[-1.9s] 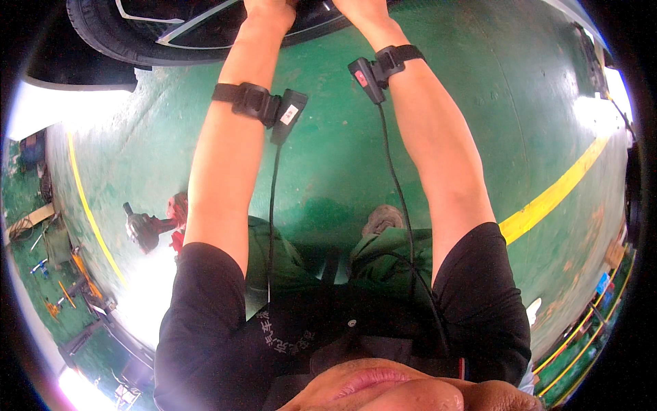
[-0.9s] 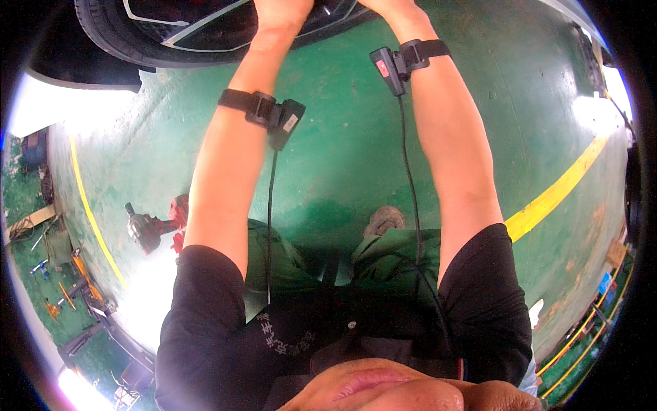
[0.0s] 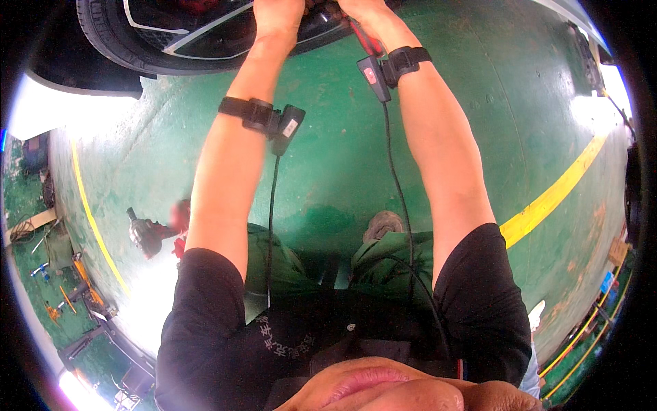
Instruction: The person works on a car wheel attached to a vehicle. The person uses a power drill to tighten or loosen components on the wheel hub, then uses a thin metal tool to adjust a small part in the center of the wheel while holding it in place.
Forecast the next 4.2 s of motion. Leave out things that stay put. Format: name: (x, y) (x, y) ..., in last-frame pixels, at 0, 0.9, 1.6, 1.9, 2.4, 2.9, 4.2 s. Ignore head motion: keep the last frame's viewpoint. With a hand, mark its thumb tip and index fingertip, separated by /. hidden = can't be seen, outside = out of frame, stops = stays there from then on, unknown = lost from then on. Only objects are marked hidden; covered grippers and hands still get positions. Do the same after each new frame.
red-handled screwdriver: (363, 37) hidden (420, 21) (346, 5) (344, 48) (336, 49) (340, 61)
small black lug nut caps: hidden hidden (306, 2) (282, 21) (251, 42) (213, 37) hidden
left hand: outside outside outside (276, 10)/(282, 9) (252, 23)/(261, 19) (205, 19)/(214, 15) (218, 17)/(209, 11)
right hand: outside outside outside (335, 7)/(342, 10) (320, 9)/(318, 22) (314, 7)/(311, 21) (315, 11)/(314, 26)

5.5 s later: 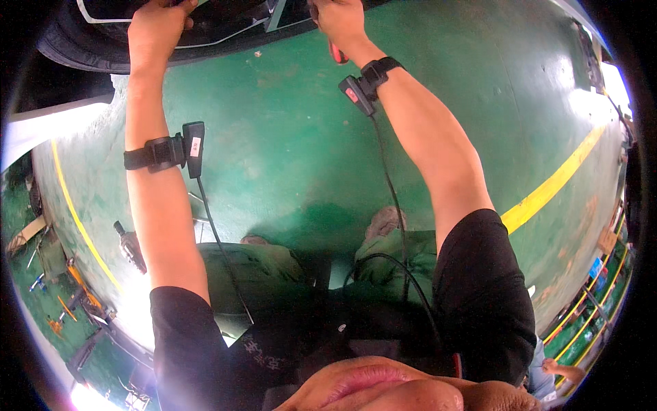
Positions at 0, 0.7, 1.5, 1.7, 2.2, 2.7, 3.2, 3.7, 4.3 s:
red-handled screwdriver: (337, 49) (360, 54) (356, 43) (350, 49) (348, 50) (335, 52) (323, 53) (335, 55) hidden
right hand: outside/(321, 5) outside outside/(333, 2) outside/(326, 10) outside/(323, 8) outside/(321, 0) outside/(308, 4) outside/(319, 7) outside

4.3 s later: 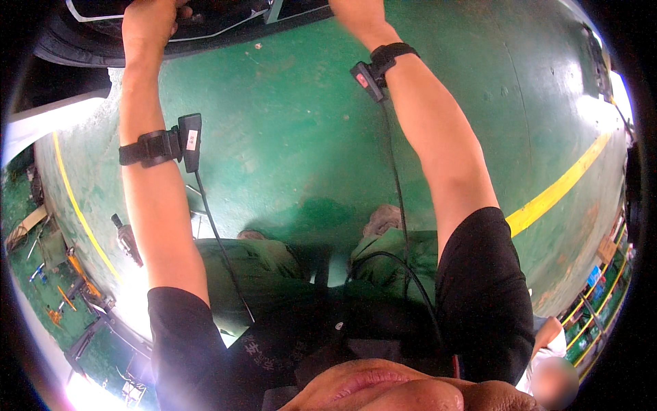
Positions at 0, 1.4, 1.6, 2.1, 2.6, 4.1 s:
red-handled screwdriver: hidden hidden hidden (353, 39) (339, 41) (343, 39)

